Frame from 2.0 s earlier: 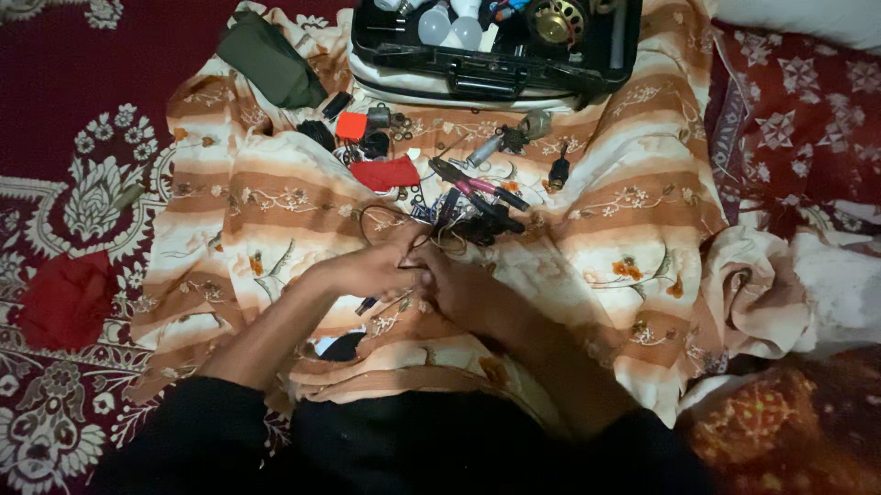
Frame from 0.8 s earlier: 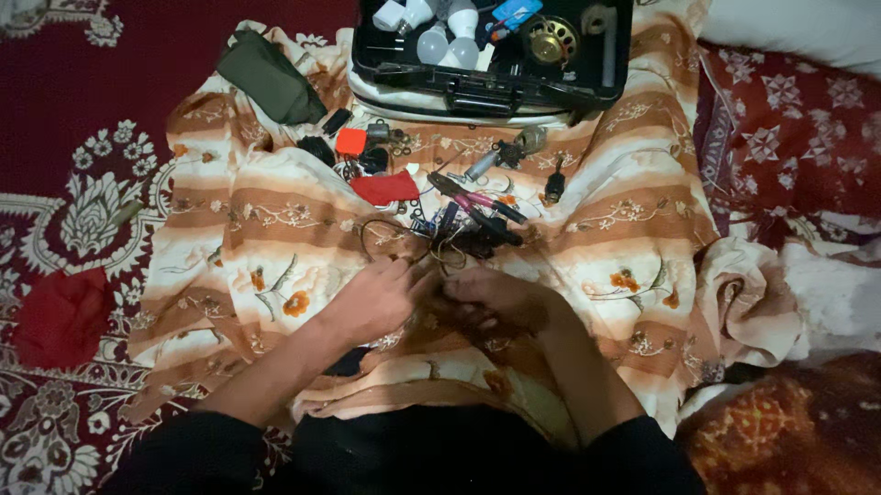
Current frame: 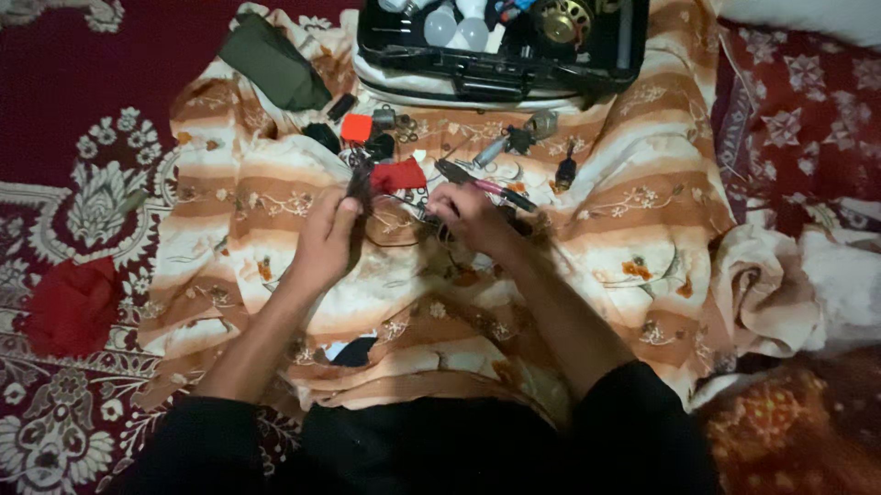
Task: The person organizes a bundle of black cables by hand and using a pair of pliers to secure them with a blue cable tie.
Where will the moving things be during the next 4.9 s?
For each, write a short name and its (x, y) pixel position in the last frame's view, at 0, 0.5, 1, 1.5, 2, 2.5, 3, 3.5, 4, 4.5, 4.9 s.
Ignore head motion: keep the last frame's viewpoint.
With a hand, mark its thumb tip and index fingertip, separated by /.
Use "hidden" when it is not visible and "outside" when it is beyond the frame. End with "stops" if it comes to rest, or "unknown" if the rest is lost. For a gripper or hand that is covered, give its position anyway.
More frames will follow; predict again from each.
black cable: (358, 201) (363, 191) (434, 225) (432, 231) (398, 199) (400, 201) (401, 213) (433, 237) (379, 198) (359, 195) (438, 238)
left hand: (353, 202)/(363, 210) (359, 192)/(371, 205) (418, 236)/(421, 239) (416, 244)/(428, 239) (391, 207)/(392, 208) (388, 209)/(388, 207) (391, 212)/(403, 213) (419, 243)/(425, 238) (385, 204)/(390, 215) (362, 198)/(375, 206) (427, 226)/(448, 230)
right hand: (433, 208)/(435, 206) (456, 211)/(449, 209) (479, 176)/(464, 164) (442, 236)/(440, 219) (421, 250)/(421, 241) (426, 249)/(427, 241) (429, 253)/(437, 254) (504, 167)/(492, 167) (517, 167)/(512, 159) (545, 157)/(534, 162) (468, 165)/(456, 163)

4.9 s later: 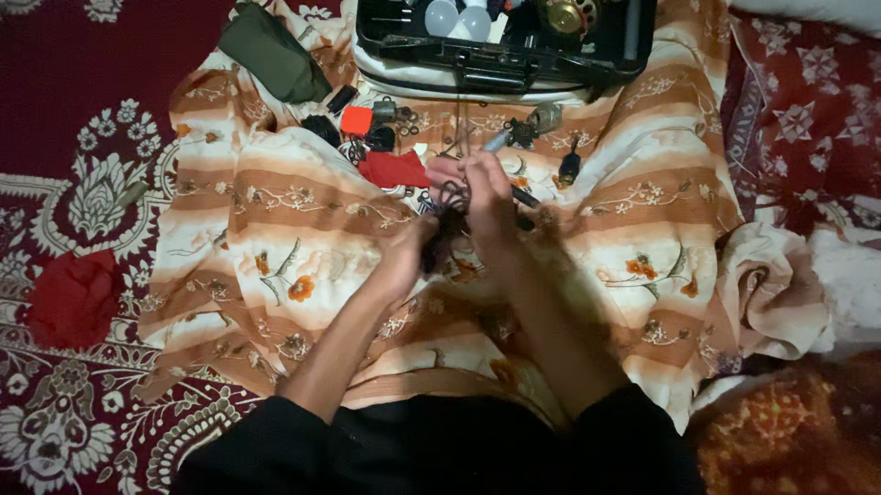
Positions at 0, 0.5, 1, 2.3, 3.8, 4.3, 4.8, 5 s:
black cable: (440, 234) (449, 245) (405, 213) (361, 175) (361, 158) (425, 141) (402, 141) (415, 158)
pliers with pink and black handles: (504, 193) (504, 193) (504, 193) (504, 193) (470, 183) (455, 201) (482, 196) (465, 211)
left hand: (429, 222)/(450, 226) (457, 230)/(468, 239) (425, 209)/(419, 227) (392, 176)/(402, 180) (382, 162)/(384, 162) (423, 157)/(434, 129) (434, 157)/(431, 155) (441, 173)/(436, 166)
right hand: (471, 160)/(459, 157) (462, 162)/(454, 156) (469, 184)/(460, 177) (488, 212)/(510, 191) (486, 235)/(460, 200) (477, 255)/(450, 222) (475, 194)/(510, 151) (472, 181)/(495, 143)

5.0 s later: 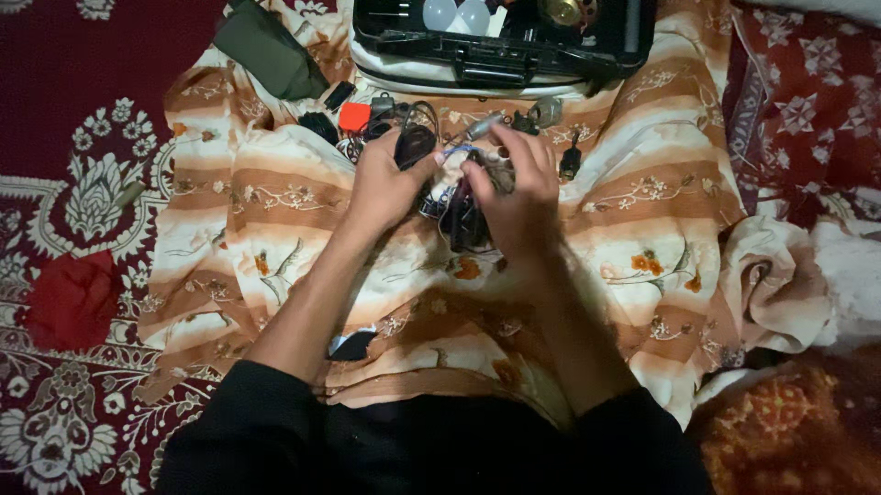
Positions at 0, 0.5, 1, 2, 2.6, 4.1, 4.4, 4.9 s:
black cable: (413, 144) (418, 153) (433, 161) (401, 157) (426, 177) (409, 179) (410, 184) (415, 187)
blue cable tie: (458, 148) (463, 158) (473, 163) (468, 152) (454, 183) (433, 183) (433, 192) (438, 195)
left hand: (440, 159)/(434, 153) (442, 164)/(433, 153) (441, 176)/(442, 151) (427, 153)/(448, 158) (445, 184)/(450, 169) (422, 171)/(431, 185) (424, 170)/(434, 188) (430, 173)/(440, 190)
right hand: (471, 167)/(495, 128) (485, 167)/(487, 155) (499, 163)/(491, 168) (492, 169)/(497, 171) (455, 199)/(458, 199) (430, 206)/(441, 187) (433, 206)/(447, 197) (433, 203)/(446, 188)

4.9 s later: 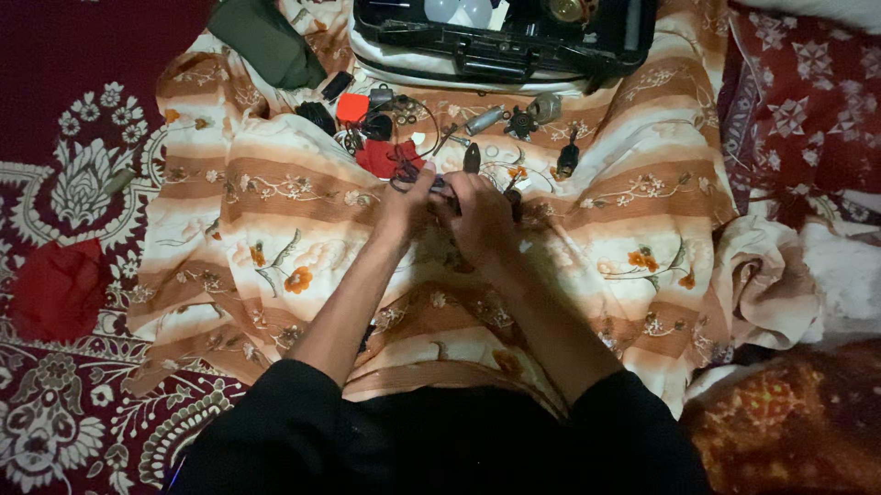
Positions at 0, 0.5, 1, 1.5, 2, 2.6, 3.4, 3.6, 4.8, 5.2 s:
black cable: (416, 180) (435, 177) (427, 180) (418, 179) (431, 180) (427, 180) (436, 185) (438, 183) (434, 179) (435, 174)
left hand: (430, 166)/(441, 184) (449, 192)/(453, 166) (434, 205)/(440, 190) (434, 202)/(432, 184) (440, 192)/(440, 177) (441, 198)/(435, 182) (442, 191)/(449, 176) (446, 192)/(450, 175) (439, 187)/(448, 171) (445, 182)/(451, 169)
right hand: (435, 197)/(448, 182) (444, 196)/(461, 185) (436, 204)/(456, 168) (440, 212)/(445, 193) (448, 198)/(452, 190) (439, 197)/(445, 183) (455, 194)/(460, 183) stops

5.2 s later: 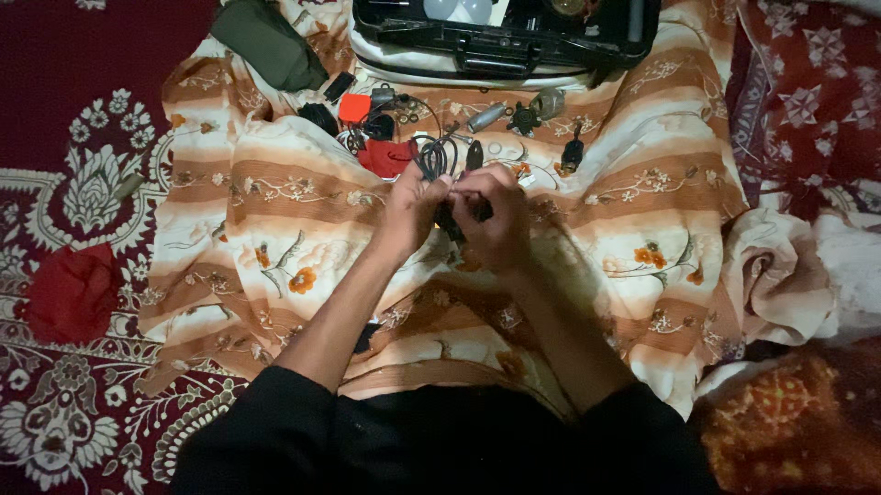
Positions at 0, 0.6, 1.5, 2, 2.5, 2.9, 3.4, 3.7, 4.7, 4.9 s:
black cable: (436, 175) (437, 179) (427, 187) (431, 189) (442, 191) (454, 210) (418, 195) (403, 174) (394, 135) (399, 135)
pliers with pink and black handles: (474, 165) (474, 165) (474, 165) (474, 165) (474, 165) (474, 165) (474, 165) (464, 185) (443, 181) (423, 191)
blue cable tie: hidden hidden hidden hidden hidden hidden (444, 195) (430, 178) (412, 141) (414, 145)
left hand: (446, 182)/(452, 170) (446, 181)/(450, 171) (444, 198)/(455, 198) (446, 208)/(450, 201) (448, 220)/(452, 192) (446, 216)/(462, 195) (416, 204)/(433, 185) (424, 191)/(420, 175) (405, 154)/(397, 137) (404, 156)/(402, 135)
right hand: (455, 196)/(463, 186) (453, 199)/(457, 190) (451, 204)/(455, 189) (452, 212)/(455, 202) (458, 204)/(459, 212) (475, 188)/(457, 191) (475, 186)/(461, 217) (454, 203)/(478, 211) (516, 209)/(512, 198) (518, 213)/(509, 167)

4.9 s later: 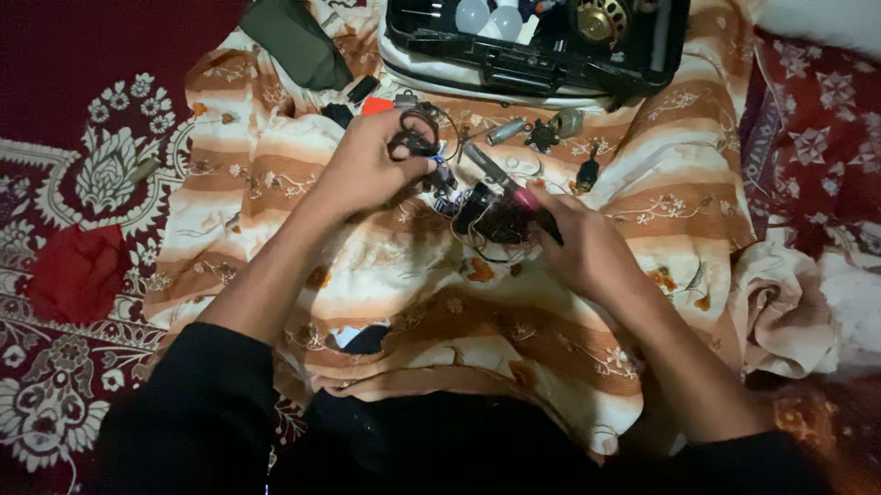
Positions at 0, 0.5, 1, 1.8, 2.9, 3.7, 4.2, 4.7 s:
black cable: (424, 144) (429, 152) (427, 157) (448, 151) (478, 180) (448, 123) (496, 167) (499, 186)
pliers with pink and black handles: (519, 194) (503, 203) (504, 211) (518, 202) (534, 301) (517, 231) (482, 229) (482, 229)
blue cable tie: (438, 155) (437, 162) (435, 163) (448, 148) (469, 171) (448, 122) (495, 166) (501, 186)
left hand: (427, 164)/(427, 145) (430, 175)/(435, 151) (430, 170)/(436, 154) (437, 157)/(446, 141) (466, 185)/(485, 166) (442, 132)/(451, 112) (483, 169)/(497, 160) (489, 184)/(503, 169)
right hand: (532, 228)/(527, 184) (534, 243)/(525, 188) (527, 242)/(528, 220) (539, 237)/(548, 210) (559, 330)/(541, 361) (509, 245)/(507, 236) (510, 175)/(512, 159) (523, 181)/(516, 181)

